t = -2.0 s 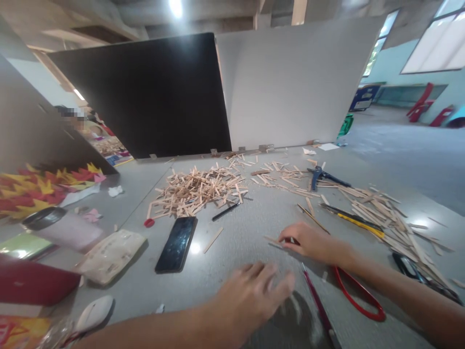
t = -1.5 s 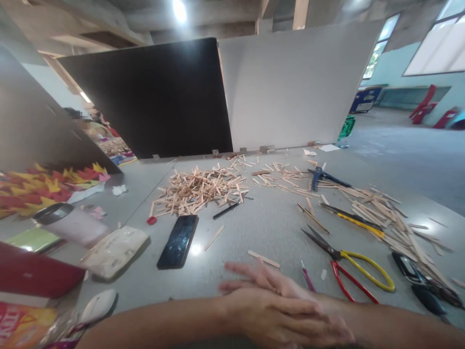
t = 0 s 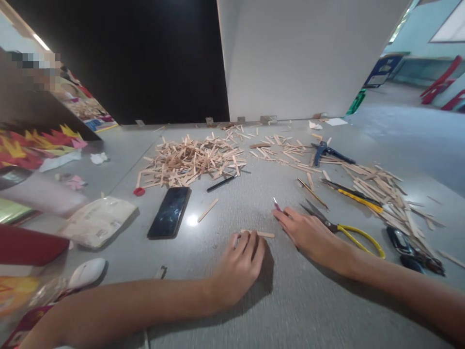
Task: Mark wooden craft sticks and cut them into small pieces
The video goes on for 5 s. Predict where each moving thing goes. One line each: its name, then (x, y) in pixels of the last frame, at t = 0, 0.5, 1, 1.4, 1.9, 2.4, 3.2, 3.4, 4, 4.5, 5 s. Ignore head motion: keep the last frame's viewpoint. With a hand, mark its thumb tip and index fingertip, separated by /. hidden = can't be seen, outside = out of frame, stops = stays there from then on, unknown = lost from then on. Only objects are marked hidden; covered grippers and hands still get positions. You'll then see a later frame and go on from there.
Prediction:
black pen: (222, 183) (222, 183) (222, 183) (222, 183) (242, 164) (266, 160) (273, 162) (273, 164) (268, 161) (276, 163) (275, 163)
slim magenta craft knife: (285, 219) (278, 216) (285, 214) (291, 213) (299, 210) stops
right hand: (295, 225)/(272, 216) (298, 230)/(274, 224) (284, 201)/(276, 203) (234, 173)/(232, 183) (259, 166)/(256, 170) (274, 155)/(270, 159) (278, 152)/(273, 156) stops

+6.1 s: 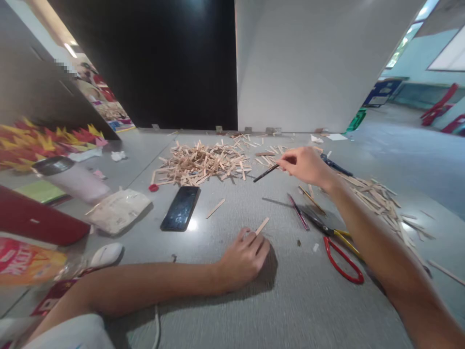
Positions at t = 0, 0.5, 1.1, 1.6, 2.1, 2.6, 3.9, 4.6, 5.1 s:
wooden craft stick: (259, 229) (266, 232) stops
black pen: (267, 173) (258, 182) (276, 181) (299, 218) (296, 217) (298, 224) stops
right hand: (277, 161)/(283, 172) (270, 167)/(274, 178) (291, 177)/(286, 182) (275, 221)/(280, 221) (273, 224)/(276, 225) (264, 226)/(275, 230) (261, 225)/(277, 238) stops

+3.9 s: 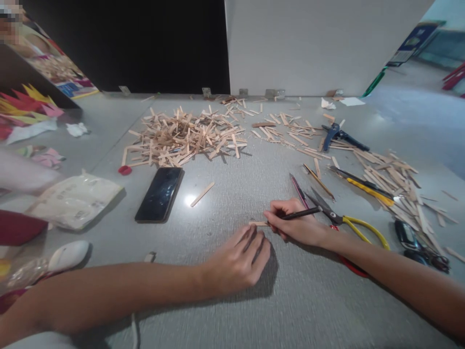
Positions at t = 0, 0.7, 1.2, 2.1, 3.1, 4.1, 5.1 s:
black pen: (299, 213) (299, 214) (300, 213) (300, 214) (302, 227) (308, 206) (309, 206)
right hand: (256, 216)/(275, 229) (258, 215)/(274, 227) (259, 215)/(277, 228) (259, 215)/(279, 230) (268, 216)/(290, 227) (269, 199)/(280, 214) (263, 206)/(280, 220)

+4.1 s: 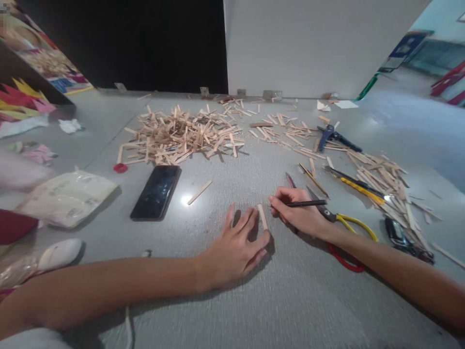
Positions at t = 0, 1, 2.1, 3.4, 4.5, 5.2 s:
wooden craft stick: (263, 218) (263, 220) (260, 243) (264, 223) (263, 232) (264, 232)
black pen: (304, 204) (305, 204) (305, 205) (300, 206) (297, 213) (296, 213)
left hand: (263, 251)/(266, 235) (259, 251)/(264, 237) (251, 245)/(262, 247) (258, 242)/(259, 237) (265, 250)/(259, 201) (267, 251)/(260, 202)
right hand: (265, 198)/(277, 212) (259, 204)/(276, 218) (262, 200)/(277, 215) (259, 206)/(276, 220) (261, 212)/(277, 225) (261, 214)/(276, 225)

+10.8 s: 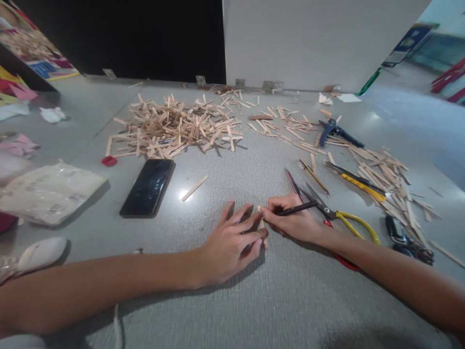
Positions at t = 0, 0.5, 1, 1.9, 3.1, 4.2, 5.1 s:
black pen: (296, 208) (295, 208) (295, 208) (294, 210) (290, 171) (264, 140) (264, 140)
yellow and black pencil: (315, 176) (315, 176) (315, 176) (315, 176) hidden (311, 173) (324, 173)
left hand: (257, 238)/(266, 238) (256, 238)/(265, 238) (259, 238)/(264, 239) (257, 239)/(265, 239) (241, 227)/(250, 219) (242, 233)/(257, 241) (244, 240)/(268, 236)
right hand: (256, 210)/(277, 225) (258, 211)/(280, 224) (257, 213)/(280, 223) (257, 214)/(279, 224) (281, 178)/(279, 168) (303, 169)/(315, 177) (286, 183)/(298, 190)

